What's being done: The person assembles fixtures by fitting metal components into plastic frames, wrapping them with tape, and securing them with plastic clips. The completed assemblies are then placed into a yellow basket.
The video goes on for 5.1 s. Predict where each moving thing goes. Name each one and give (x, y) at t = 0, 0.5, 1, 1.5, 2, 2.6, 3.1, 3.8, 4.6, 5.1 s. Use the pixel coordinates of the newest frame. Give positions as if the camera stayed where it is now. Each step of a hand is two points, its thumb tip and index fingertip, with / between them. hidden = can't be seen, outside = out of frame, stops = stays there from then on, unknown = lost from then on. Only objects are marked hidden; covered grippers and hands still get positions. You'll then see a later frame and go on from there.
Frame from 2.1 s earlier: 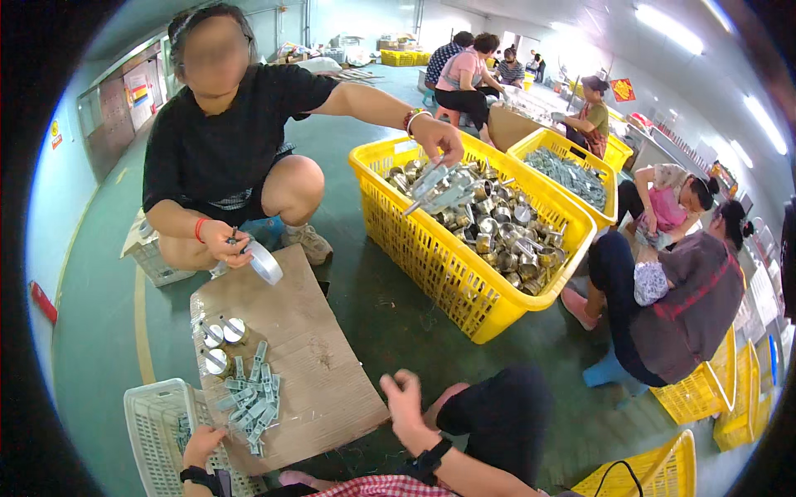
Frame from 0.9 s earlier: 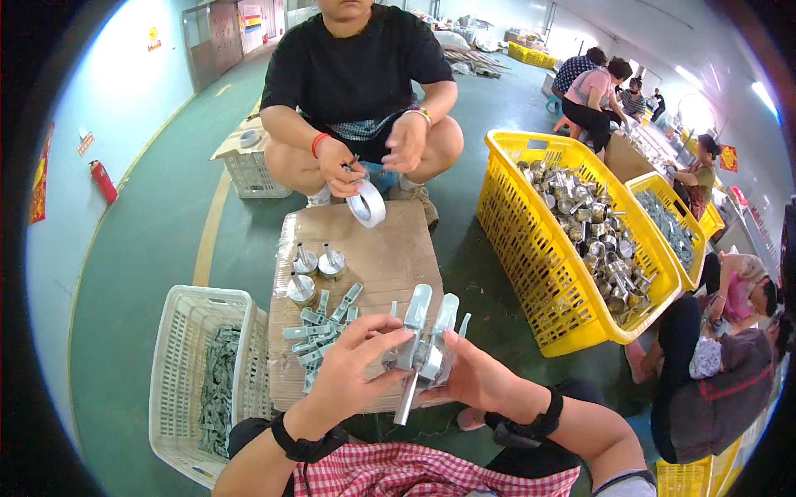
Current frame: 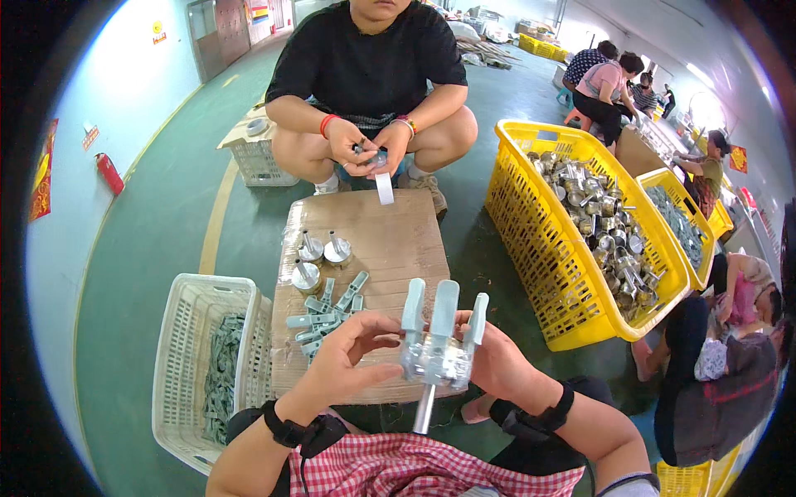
metal hole saw with taped-on clips: (437, 357) (450, 361) (447, 354) (435, 345) (382, 305) (324, 287) (315, 284) (352, 314) (322, 294) (341, 310)
small silver cutter: hidden hidden hidden hidden hidden hidden (296, 177) (346, 329) (379, 332) (337, 328)
left hand: (402, 374)/(396, 325) (418, 380)/(416, 349) (423, 388)/(415, 349) (416, 376)/(405, 340) (359, 334)/(346, 318) (316, 309)/(301, 301) (315, 306)/(293, 294) (363, 345)/(332, 326) (330, 322)/(299, 299) (355, 342)/(322, 316)
right hand: (465, 324)/(441, 317) (459, 318)/(436, 325) (462, 309)/(426, 318) (447, 306)/(422, 312) (398, 261)/(389, 262) (344, 163)/(345, 154) (336, 170)/(336, 165) (381, 329)/(382, 324) (395, 323)/(397, 317) (372, 336)/(369, 326)

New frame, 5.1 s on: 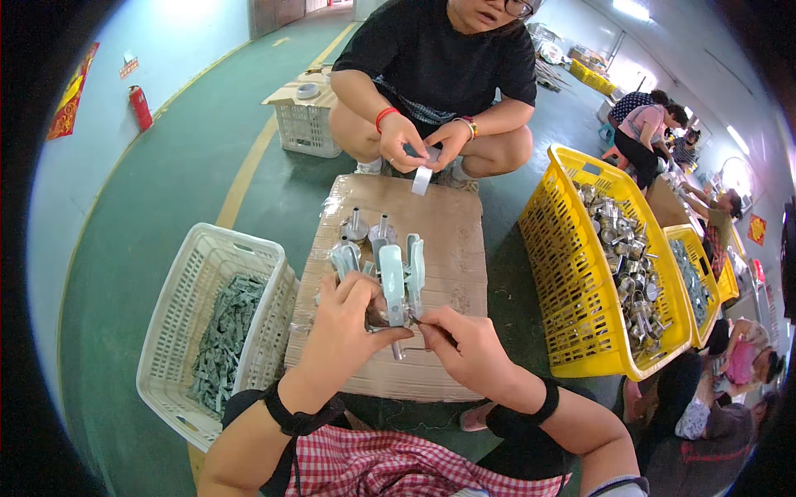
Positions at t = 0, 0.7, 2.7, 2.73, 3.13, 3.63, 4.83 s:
metal hole saw with taped-on clips: (392, 298) (379, 297) (384, 303) (384, 302) (391, 296) (476, 293) (442, 308)
small silver cutter: (418, 322) (491, 303) (442, 342) stops
tape strip of grey-green clips: hidden hidden hidden hidden (394, 257) (390, 237) hidden
left hand: (404, 334)/(377, 302) (392, 327)/(364, 303) (353, 272)/(361, 273) (351, 271)/(360, 272) (354, 261)/(369, 263) (370, 237)/(382, 241) (427, 322)/(438, 297)
right hand: (427, 332)/(425, 321) (470, 283)/(469, 274) (440, 307)/(437, 309) (442, 303)/(439, 308) (441, 302)/(454, 298) (467, 288)/(468, 285) (439, 315)/(434, 314)

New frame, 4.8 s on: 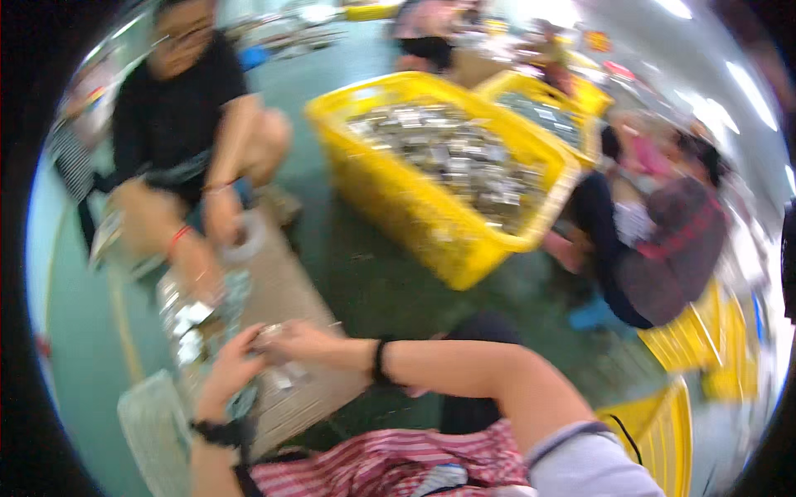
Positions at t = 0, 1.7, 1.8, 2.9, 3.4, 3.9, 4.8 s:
metal hole saw with taped-on clips: (270, 337) hidden hidden hidden hidden (216, 359) (216, 359)
metal hole saw with taped-on clips: hidden (642, 471) (642, 471) (615, 470) (644, 453) (718, 395) (131, 430)
metal hole saw with taped-on clips: hidden (614, 474) (614, 474) (592, 467) (626, 436) (699, 338) (200, 379)
left hand: (271, 356)/(268, 327) (364, 326)/(339, 293) (379, 331)/(353, 297) (325, 365)/(334, 325) (261, 383)/(250, 363) (299, 404)/(295, 387) (210, 386)/(178, 378)
right hand: (272, 344)/(279, 341) (578, 418)/(573, 409) (580, 424)/(580, 417) (596, 461)/(602, 463) (616, 460)/(602, 463) (644, 348)/(607, 362) (247, 397)/(239, 374)

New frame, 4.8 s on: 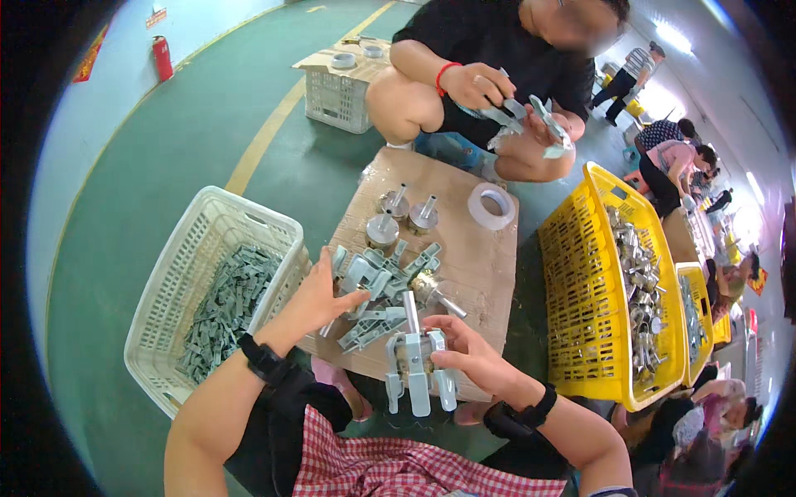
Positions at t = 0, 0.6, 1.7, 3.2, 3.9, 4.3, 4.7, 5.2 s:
metal hole saw with taped-on clips: (427, 288) (427, 288) (450, 253) (480, 227) stops
metal hole saw with taped-on clips: (417, 360) (450, 367) (434, 366) (436, 354) (431, 352) (429, 352) (451, 345) (492, 303)
tape strip of grey-green clips: hidden hidden hidden hidden hidden (408, 336) (428, 315) (409, 273)
left hand: (362, 295)/(323, 250) (420, 372)/(433, 315) (420, 370)/(408, 325) (423, 381)/(409, 353) (425, 378)/(412, 353) (417, 373)/(411, 339) (429, 348)/(429, 321) (399, 271)/(402, 263)
right hand: (433, 359)/(424, 324) (430, 381)/(429, 330) (463, 284)/(476, 271) (445, 383)/(450, 373) (447, 377)/(450, 371) (457, 383)/(462, 375) (444, 364)/(449, 325) (490, 315)/(502, 294)

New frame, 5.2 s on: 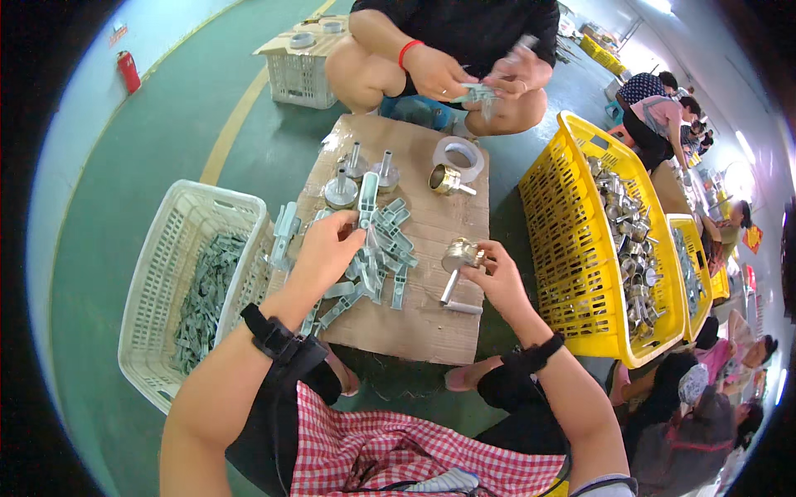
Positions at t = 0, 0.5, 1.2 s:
tape strip of grey-green clips: (369, 234) (376, 250) (387, 278)
left hand: (358, 232)/(362, 225) (369, 249)/(370, 231) (368, 250)/(364, 240)
right hand: (464, 272)/(476, 249) (453, 268)/(466, 231) (408, 326)/(397, 314)

